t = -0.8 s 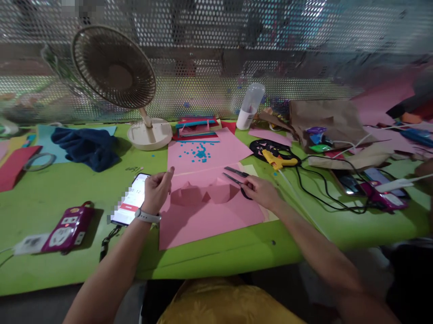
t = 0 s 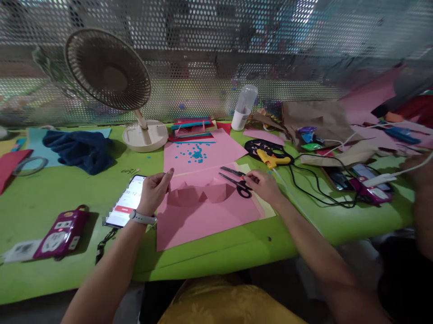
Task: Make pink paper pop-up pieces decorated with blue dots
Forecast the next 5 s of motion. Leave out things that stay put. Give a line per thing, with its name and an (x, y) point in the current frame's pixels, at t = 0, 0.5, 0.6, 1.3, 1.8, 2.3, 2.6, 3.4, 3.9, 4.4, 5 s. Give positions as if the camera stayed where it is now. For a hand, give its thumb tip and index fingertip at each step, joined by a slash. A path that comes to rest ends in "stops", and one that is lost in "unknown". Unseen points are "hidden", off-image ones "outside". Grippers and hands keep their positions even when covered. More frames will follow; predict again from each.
yellow hot glue gun: (269, 159) (269, 159) (269, 159) (269, 159) (268, 159) (269, 156) (281, 143) (245, 153) (226, 178) (217, 196) (213, 200)
long translucent glue stick: (284, 184) (284, 184) (284, 184) (284, 184) (284, 184) (284, 184) (304, 199) (305, 168) (289, 196) (284, 227) (279, 229)
left hand: (173, 171)/(169, 191) (174, 171)/(170, 191) (175, 172)/(172, 192) (177, 174)/(173, 194) (174, 193)/(181, 183) (178, 196)/(187, 184) (180, 196)/(188, 184) (189, 203)/(187, 197) (188, 204)/(187, 195) (180, 201)/(188, 193) (181, 194)/(186, 197)
right hand: (243, 178)/(244, 181) (227, 170)/(226, 173) (215, 161)/(214, 163) (203, 156)/(203, 157) (289, 165)/(277, 154) (280, 162)/(274, 152) (277, 157)/(273, 148) (236, 172)/(235, 162) (219, 194)/(219, 191) (208, 208)/(210, 201) (203, 211)/(210, 206)

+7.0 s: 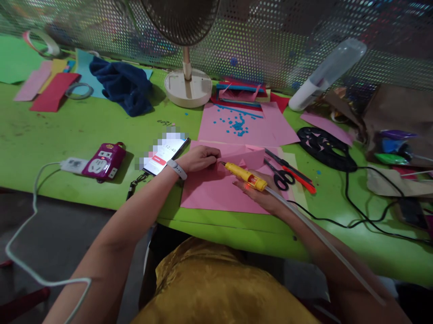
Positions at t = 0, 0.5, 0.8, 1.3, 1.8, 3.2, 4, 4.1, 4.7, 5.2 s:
yellow hot glue gun: (246, 176) (246, 176) (246, 177) (246, 176) (246, 176) (255, 156) (241, 152) (241, 152) (241, 152) (240, 148)
long translucent glue stick: (325, 241) (325, 242) (325, 245) (326, 245) (325, 245) (332, 234) (337, 207) (339, 204) (335, 207) (336, 181)
left hand: (214, 160)/(218, 166) (214, 161)/(218, 166) (214, 161)/(218, 166) (214, 161)/(218, 166) (214, 161)/(218, 166) (254, 185)/(260, 163) (245, 167)/(250, 166) (245, 168)/(249, 168) (245, 166)/(247, 171) (243, 164)/(245, 166)

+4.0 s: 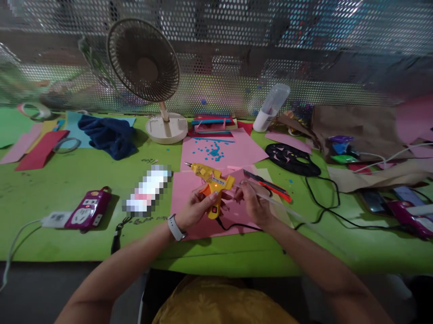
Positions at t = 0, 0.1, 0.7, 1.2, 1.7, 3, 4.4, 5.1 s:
yellow hot glue gun: (213, 181) (213, 181) (213, 181) (211, 178) (240, 181) (227, 198) (222, 199) (221, 199)
long translucent glue stick: (294, 216) (294, 213) (292, 217) (288, 194) (302, 247) (301, 255) (293, 251) (292, 252)
left hand: (217, 194)/(224, 191) (217, 195)/(224, 193) (217, 193)/(222, 196) (215, 191)/(220, 192) (222, 208)/(220, 212) (199, 197)/(197, 190) (199, 198)/(195, 195) (200, 198)/(193, 195)
right hand: (243, 182)/(238, 202) (243, 181)/(240, 204) (238, 185)/(236, 199) (241, 181)/(235, 201) (240, 188)/(228, 186) (220, 208)/(225, 205) (213, 207)/(223, 207) (212, 207)/(226, 209)

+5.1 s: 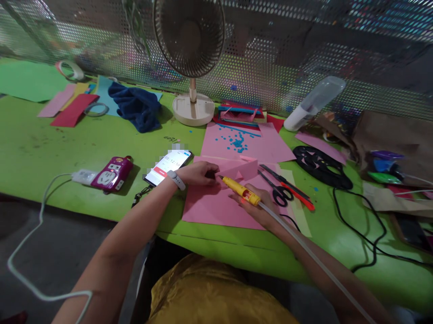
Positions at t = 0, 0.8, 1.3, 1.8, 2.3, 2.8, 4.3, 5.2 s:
yellow hot glue gun: (242, 190) (241, 191) (241, 191) (245, 190) (244, 191) (243, 191) (261, 181) (257, 183)
long translucent glue stick: (317, 259) (315, 260) (315, 260) (318, 259) (318, 257) (317, 257) (337, 222) (335, 232)
folded pink paper pop-up piece: (237, 170) (237, 170) (237, 170) (238, 170) (238, 170) (237, 171) (232, 178) (230, 178)
left hand: (218, 185)/(212, 181) (217, 185)/(212, 181) (217, 185)/(213, 181) (219, 185)/(212, 180) (219, 184)/(215, 181) (218, 185)/(216, 181) (215, 185)/(213, 181) (221, 187)/(224, 167)
right hand: (231, 196)/(244, 201) (230, 196)/(246, 201) (230, 195)/(246, 201) (235, 194)/(242, 196) (233, 193)/(245, 199) (233, 193)/(245, 199) (249, 193)/(247, 190) (244, 195)/(237, 195)

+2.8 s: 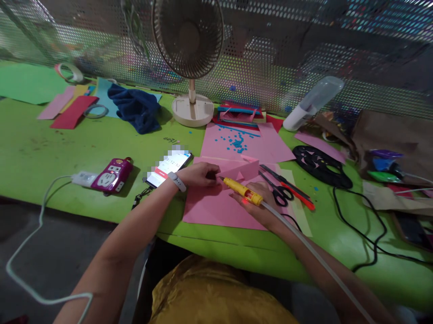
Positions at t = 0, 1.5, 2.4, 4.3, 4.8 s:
yellow hot glue gun: (244, 191) (261, 181) (257, 183) hidden hidden
long translucent glue stick: (318, 257) (338, 222) (335, 231) hidden hidden
folded pink paper pop-up piece: (237, 171) (231, 178) (229, 179) (240, 175) (241, 175)
left hand: (219, 185)/(216, 182) (215, 186)/(213, 182) (221, 188)/(224, 167) (220, 184)/(221, 173) (220, 184)/(221, 173)
right hand: (233, 193)/(245, 199) (249, 193)/(248, 190) (244, 195)/(237, 195) unknown

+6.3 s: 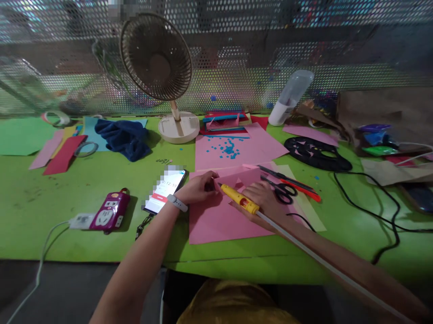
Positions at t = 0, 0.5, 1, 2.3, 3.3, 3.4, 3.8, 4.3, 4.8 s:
long translucent glue stick: (332, 266) (323, 259) (321, 260) (320, 260) (322, 260) (322, 261) (322, 262) (321, 262) (324, 265)

